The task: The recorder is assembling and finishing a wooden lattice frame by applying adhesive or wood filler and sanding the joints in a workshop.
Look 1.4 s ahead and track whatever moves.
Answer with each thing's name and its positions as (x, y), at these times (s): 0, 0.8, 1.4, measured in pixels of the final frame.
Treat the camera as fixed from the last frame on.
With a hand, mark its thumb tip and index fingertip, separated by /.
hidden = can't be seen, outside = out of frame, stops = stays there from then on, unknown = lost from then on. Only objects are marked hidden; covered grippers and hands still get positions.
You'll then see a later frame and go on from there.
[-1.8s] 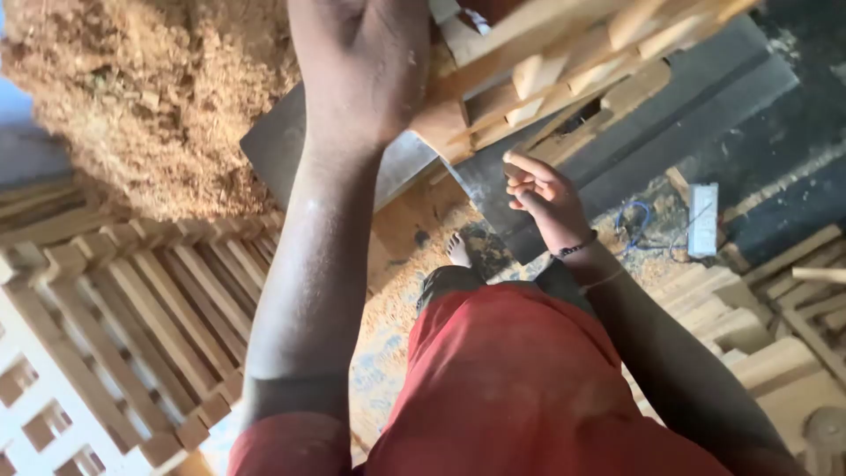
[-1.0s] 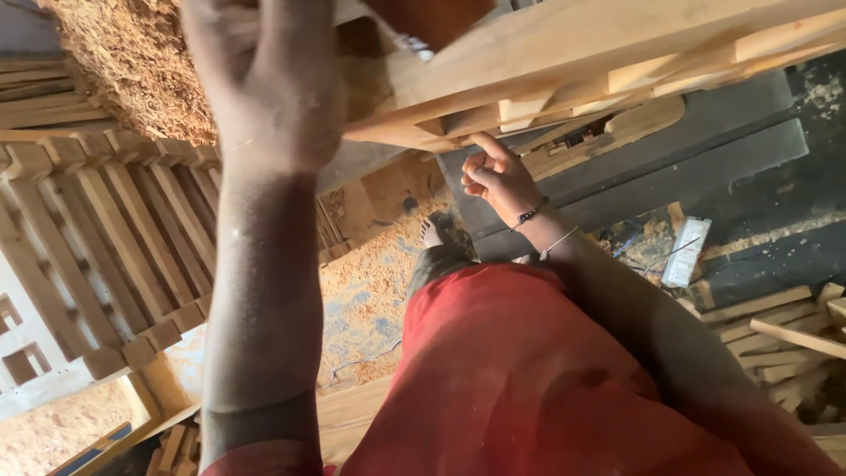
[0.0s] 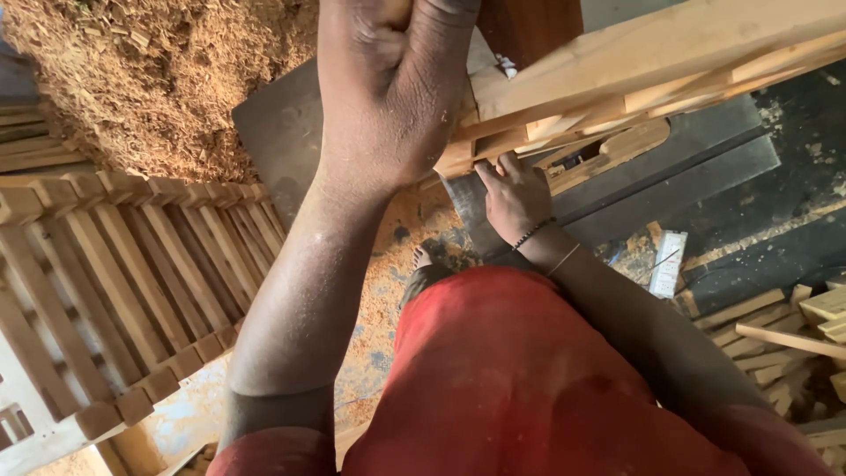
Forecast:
wooden lattice frame: (621, 86) (589, 98) hidden
brown scraper sheet with wood filler: (531, 26) (514, 39) hidden

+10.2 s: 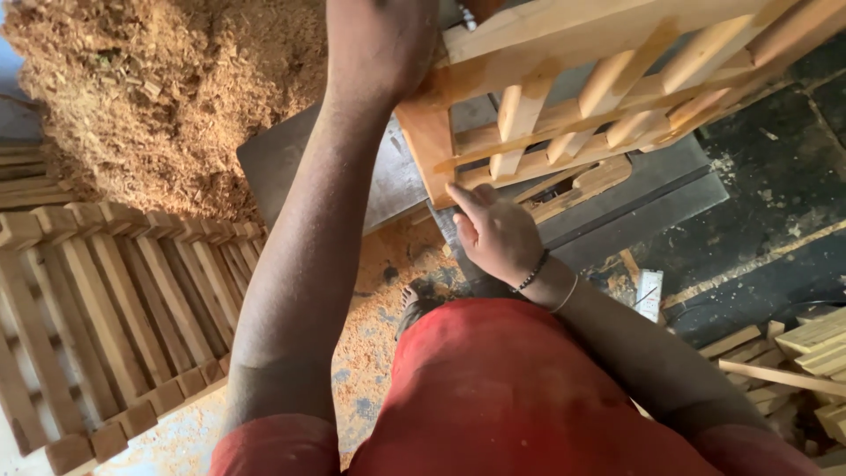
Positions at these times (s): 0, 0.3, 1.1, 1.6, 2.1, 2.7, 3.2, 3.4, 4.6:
wooden lattice frame: (595, 99) (594, 89) (622, 63) (628, 50) (628, 56) (701, 70) (755, 55) (780, 58) (680, 72)
brown scraper sheet with wood filler: (481, 7) outside outside outside outside outside outside outside (734, 102)
left hand: outside/(418, 1) outside outside outside outside outside outside (752, 0)/(730, 14) (681, 110)/(660, 95)
right hand: (458, 217)/(451, 182) (471, 196)/(490, 191) outside outside (619, 97)/(607, 67) (560, 194)/(558, 164) (532, 205)/(527, 179) (531, 204)/(524, 183) (535, 204)/(524, 187)

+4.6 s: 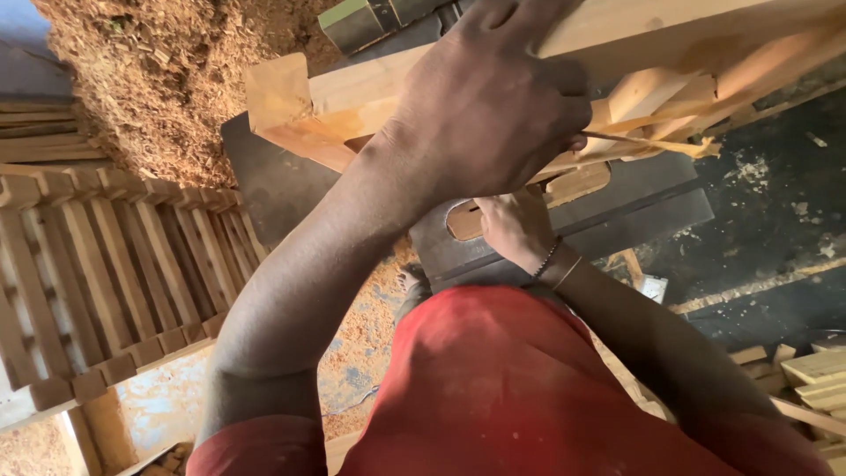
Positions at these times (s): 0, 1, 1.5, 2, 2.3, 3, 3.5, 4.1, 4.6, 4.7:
wooden lattice frame: (582, 99) (555, 79) (549, 92) (570, 106) (558, 108) (503, 166) (468, 143) (412, 130) (424, 123) (431, 125)
brown scraper sheet with wood filler: (634, 140) (637, 130) (641, 123) (637, 132) (643, 123) (635, 109) (601, 142) (551, 84) (556, 84) (539, 68)
left hand: (578, 144)/(564, 122) (567, 134)/(554, 111) (575, 127)/(552, 104) (576, 140)/(558, 114) (585, 132)/(569, 109) (579, 121)/(581, 93) (557, 155)/(549, 133) (495, 95)/outside (492, 86)/outside (494, 84)/outside
right hand: (486, 206)/(474, 187) (483, 199)/(484, 178) (491, 202)/(480, 186) (489, 195)/(471, 175) (496, 211)/(475, 178) (621, 174)/(638, 131) (571, 204)/(654, 104) (537, 118)/(580, 43) (601, 136)/(556, 91) (618, 92)/(577, 89)

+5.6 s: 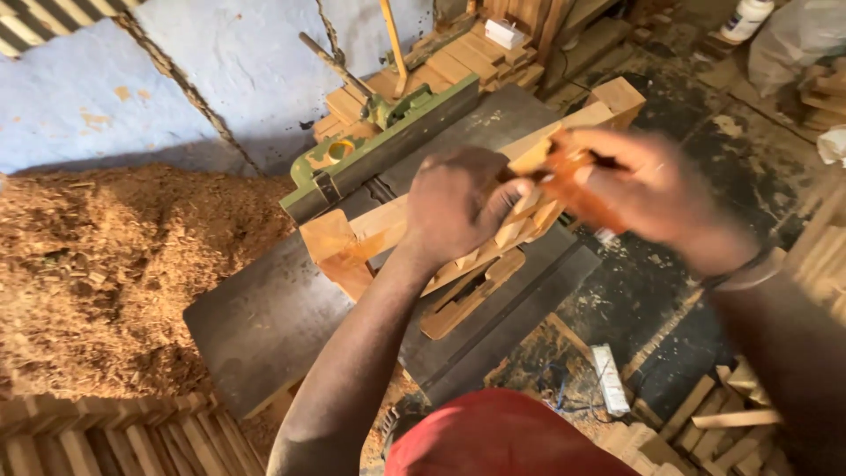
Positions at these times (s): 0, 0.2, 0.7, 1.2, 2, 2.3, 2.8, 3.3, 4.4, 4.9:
wooden lattice frame: (482, 205) (498, 203) (507, 205) (521, 191) (506, 189) (505, 188) (515, 186) (517, 183) (488, 190) (468, 194)
brown scraper sheet with wood filler: (575, 182) (535, 187) (517, 174) (541, 172) (536, 159) (537, 160) (539, 155) (526, 150) (515, 155) (512, 157)
left hand: (525, 186)/(500, 173) (543, 197)/(511, 181) (529, 191)/(509, 182) (540, 178)/(507, 176) (502, 132)/(492, 154) (507, 135)/(494, 145) (513, 129)/(494, 151) (520, 129)/(480, 156) (516, 132)/(497, 135) unknown
right hand: (581, 180)/(556, 146) (544, 185)/(538, 143) (536, 191)/(539, 153) (597, 233)/(590, 220) (464, 296)/(458, 257) (468, 290)/(455, 260) (467, 291)/(452, 260) (474, 281)/(456, 260) (466, 290)/(455, 274) (450, 320)/(433, 289)

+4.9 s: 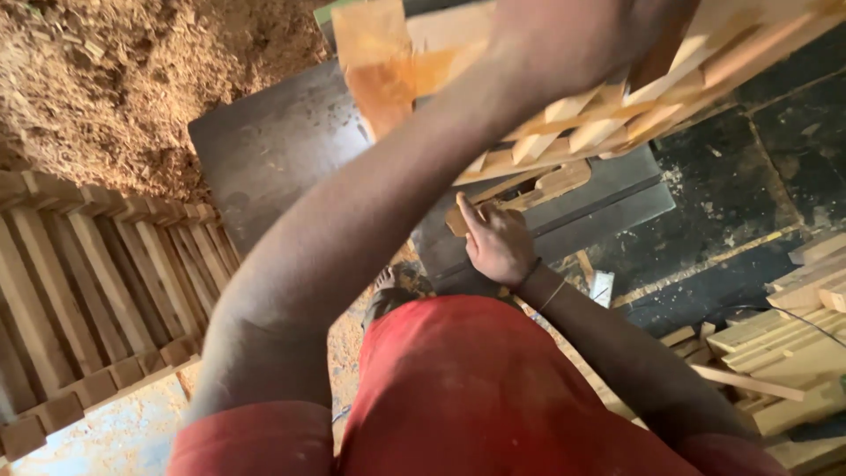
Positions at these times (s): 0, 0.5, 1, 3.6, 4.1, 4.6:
wooden lattice frame: (571, 83) (540, 85) (540, 82) hidden (551, 104) (537, 115)
brown scraper sheet with wood filler: (660, 44) (637, 51) (647, 59) hidden (657, 76) (673, 93)
right hand: (473, 232)/(465, 193) (463, 200)/(463, 188) (444, 189)/(446, 176) (441, 210)/(449, 187) (439, 206)/(443, 187) (590, 206)/(594, 193)

